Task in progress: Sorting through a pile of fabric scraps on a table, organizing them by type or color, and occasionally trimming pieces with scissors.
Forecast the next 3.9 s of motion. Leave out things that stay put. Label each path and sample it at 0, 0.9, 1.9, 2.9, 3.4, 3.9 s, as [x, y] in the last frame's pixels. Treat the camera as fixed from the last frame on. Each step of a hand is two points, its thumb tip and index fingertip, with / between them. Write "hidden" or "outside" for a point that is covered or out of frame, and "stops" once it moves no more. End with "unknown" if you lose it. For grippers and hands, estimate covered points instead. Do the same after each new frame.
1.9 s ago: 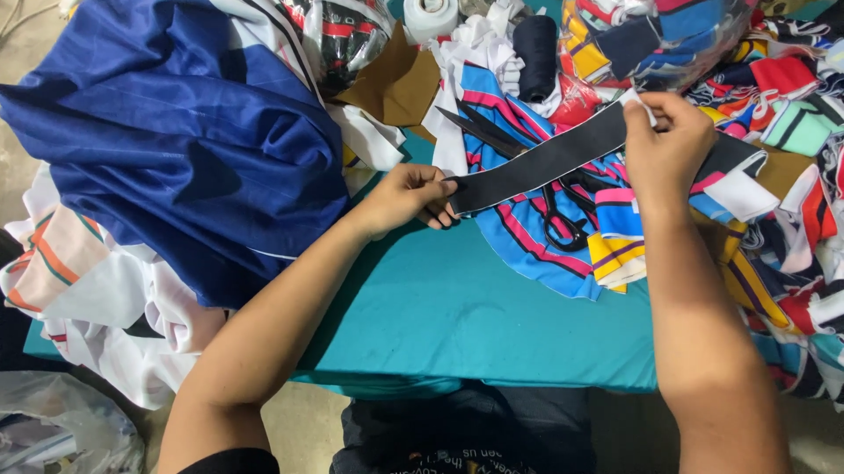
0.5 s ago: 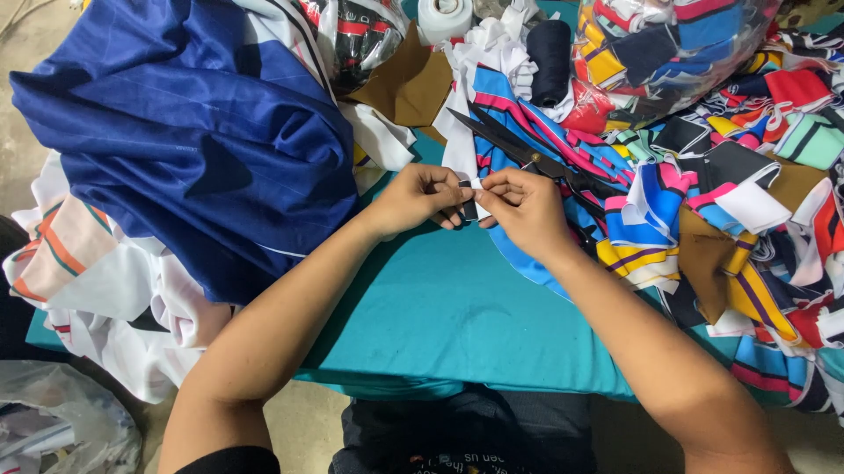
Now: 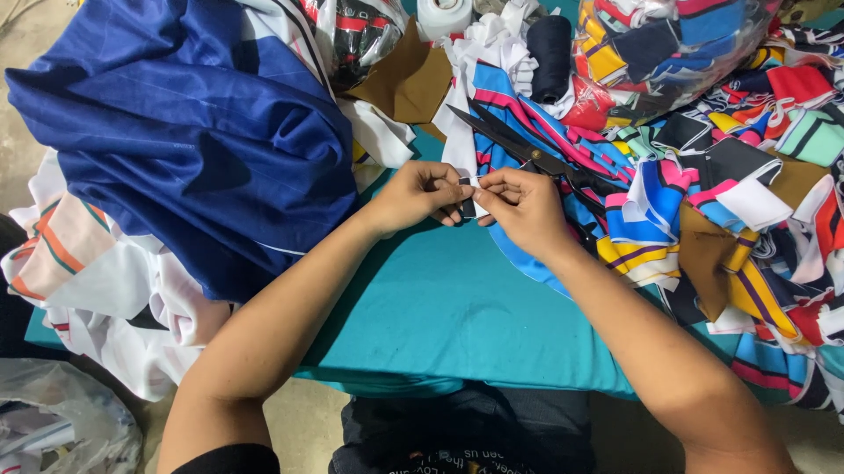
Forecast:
black fabric strip with white ends: [471, 201] [491, 194] [479, 191] [492, 206] stops
left hand: [470, 192]/[466, 202] [473, 196]/[466, 194] [465, 183]/[475, 181] stops
right hand: [476, 195]/[475, 190] [508, 185]/[496, 171] [482, 190]/[468, 152] [481, 180]/[482, 190] [487, 177]/[486, 190] [492, 174]/[480, 174]

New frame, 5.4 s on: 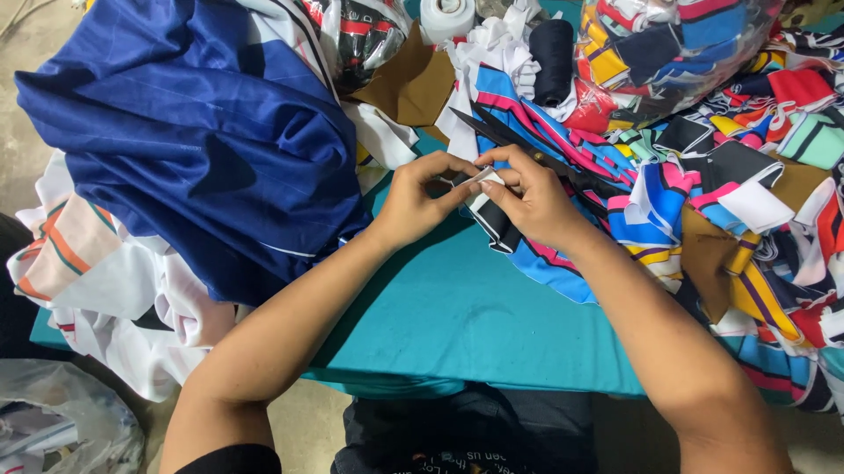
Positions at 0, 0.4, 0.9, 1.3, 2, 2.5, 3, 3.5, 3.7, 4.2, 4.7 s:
black fabric strip with white ends: [492, 211] [484, 206] [452, 196] [467, 198] [480, 210] [513, 207] [519, 211] [517, 208] [517, 204] [482, 227] [489, 235]
left hand: [479, 185]/[481, 175] [468, 175]/[469, 172] [423, 165]/[419, 159] [424, 189]/[418, 166] [439, 215]/[444, 201] [486, 240]/[488, 233] [504, 245]/[514, 243] [491, 239]/[495, 215] [488, 231]/[496, 226] [487, 195]/[489, 214] [491, 230]/[502, 228]
right hand: [485, 184]/[478, 168] [483, 190]/[478, 163] [472, 218]/[462, 191] [503, 204]/[496, 208] [518, 205]/[507, 196] [545, 178]/[540, 176] [543, 184]/[537, 180] [549, 179]/[539, 173] [547, 178]/[543, 174] [486, 225]/[488, 216] [501, 229]/[481, 195]

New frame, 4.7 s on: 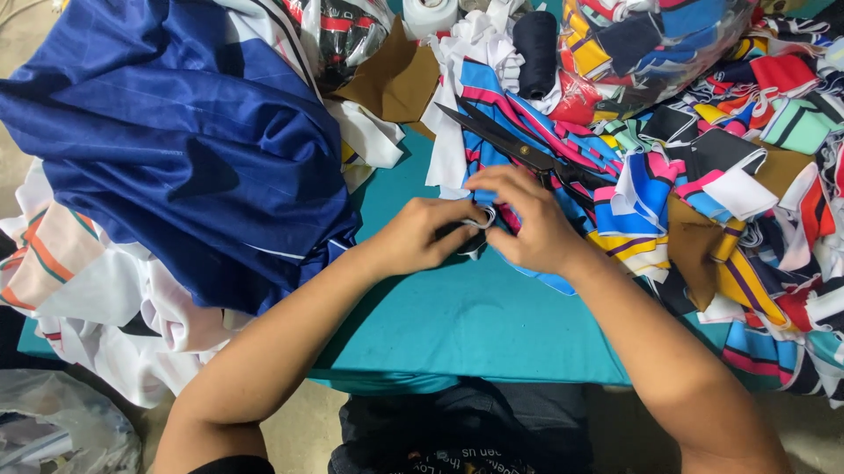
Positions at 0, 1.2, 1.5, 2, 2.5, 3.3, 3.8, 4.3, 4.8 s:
black fabric strip with white ends: [475, 229] [473, 214] [473, 211] [480, 216] [475, 213] [489, 225] [485, 225] [469, 213] [471, 217]
left hand: [476, 225]/[487, 222] [460, 213]/[464, 208] [465, 227]/[466, 224] [463, 217]/[462, 214] [466, 217]/[469, 201] [479, 233]/[478, 190] [472, 224]/[475, 215] [468, 212]/[471, 208] [463, 208]/[470, 199]
right hand: [487, 223]/[466, 189] [484, 215]/[476, 207] [486, 208]/[480, 201] [479, 218]/[470, 199] [480, 215]/[471, 208] [485, 211]/[480, 201] [479, 218]/[477, 197] [480, 218]/[473, 205] [487, 209]/[471, 201]

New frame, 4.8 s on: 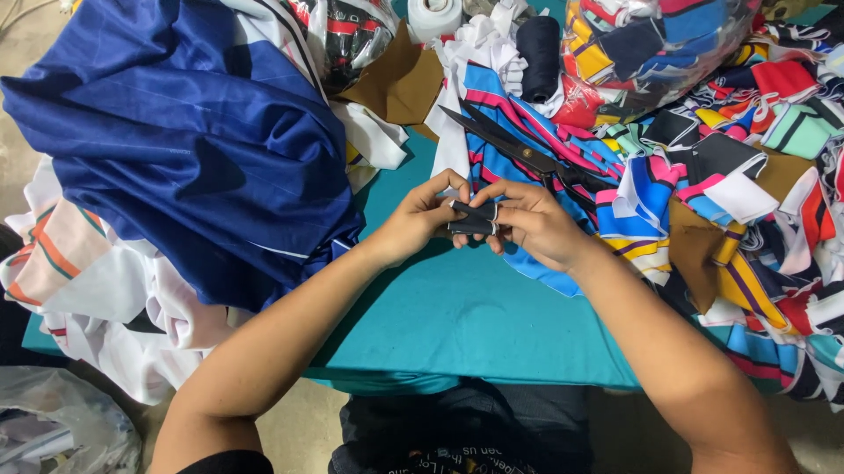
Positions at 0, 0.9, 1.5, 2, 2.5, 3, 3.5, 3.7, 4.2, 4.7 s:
black fabric strip with white ends: [473, 219] [472, 214] [483, 216] [500, 201] [486, 209] [482, 201] [482, 197] [483, 205] [468, 214] [482, 209]
left hand: [466, 210]/[473, 201] [467, 226]/[465, 206] [469, 223]/[465, 206] [466, 219]/[460, 196] [478, 220]/[483, 194] [470, 216]/[475, 205] [469, 212]/[466, 195] [457, 200]/[456, 173] [473, 211]/[473, 159] [481, 231]/[470, 226]
right hand: [490, 211]/[474, 203] [478, 228]/[473, 199] [479, 222]/[475, 206] [496, 201]/[490, 194] [484, 209]/[476, 202] [488, 208]/[481, 199] [482, 200]/[482, 198] [476, 210]/[480, 201] [475, 219]/[473, 214] [495, 194]/[483, 220]

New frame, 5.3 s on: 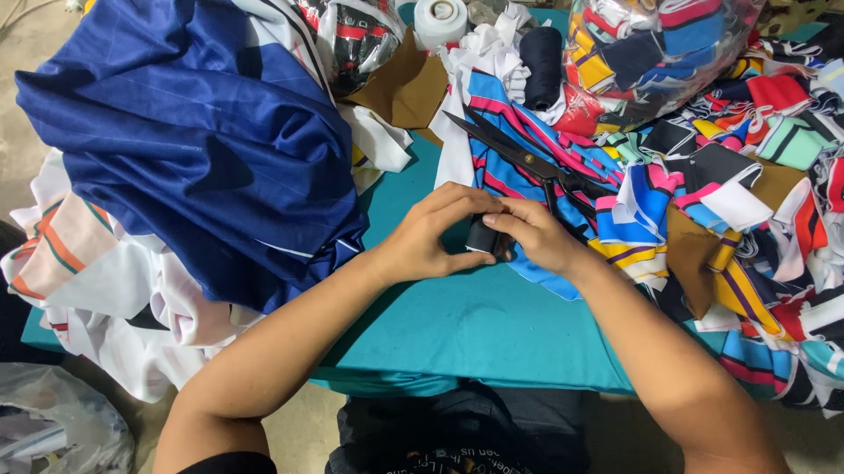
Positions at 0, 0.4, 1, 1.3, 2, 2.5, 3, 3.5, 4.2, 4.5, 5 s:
black fabric strip with white ends: [484, 236] [482, 234] [489, 209] [481, 202] [478, 204] [484, 202] [508, 187] [493, 194] [487, 197] [488, 194] [516, 158]
left hand: [498, 257]/[501, 212] [497, 256]/[498, 210] [494, 236]/[484, 191] [477, 218]/[465, 221] [466, 207]/[475, 198] [469, 206]/[486, 202] [496, 178]/[509, 189] [473, 175]/[502, 171] [478, 181]/[505, 163] [479, 179]/[504, 161] [470, 161]/[492, 155]
right hand: [487, 218]/[475, 235] [476, 220]/[468, 224] [484, 203]/[481, 205] [485, 208]/[485, 200] [484, 216]/[482, 205] [490, 209]/[488, 199] [510, 195]/[507, 188] [503, 211]/[513, 202] [498, 210]/[503, 198] [494, 209]/[502, 193] [528, 172]/[539, 170]

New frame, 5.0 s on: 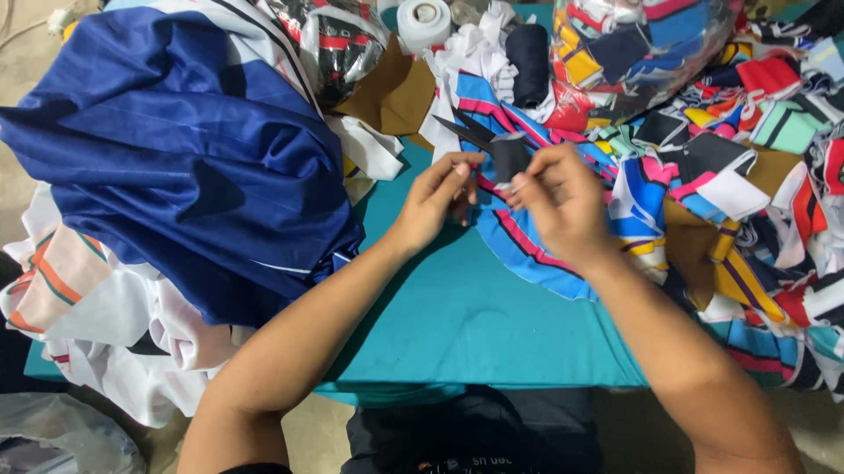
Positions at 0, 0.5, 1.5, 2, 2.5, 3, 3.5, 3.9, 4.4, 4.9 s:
left hand: [463, 164]/[485, 157] [486, 187]/[499, 179] [498, 224]/[500, 209] [499, 240]/[502, 222] [546, 252]/[552, 233] [690, 290]/[695, 270] [621, 247]/[626, 239] [628, 247]/[628, 239] [628, 249]/[631, 238] [631, 235]/[638, 227]
right hand: [522, 173]/[533, 170] [582, 128]/[577, 117] [527, 288]/[524, 232] [590, 259]/[597, 226] [651, 281]/[632, 254] [741, 251]/[696, 182] [766, 362]/[738, 320] [697, 248]/[711, 234] [722, 162]/[727, 139] [744, 172]/[744, 143]

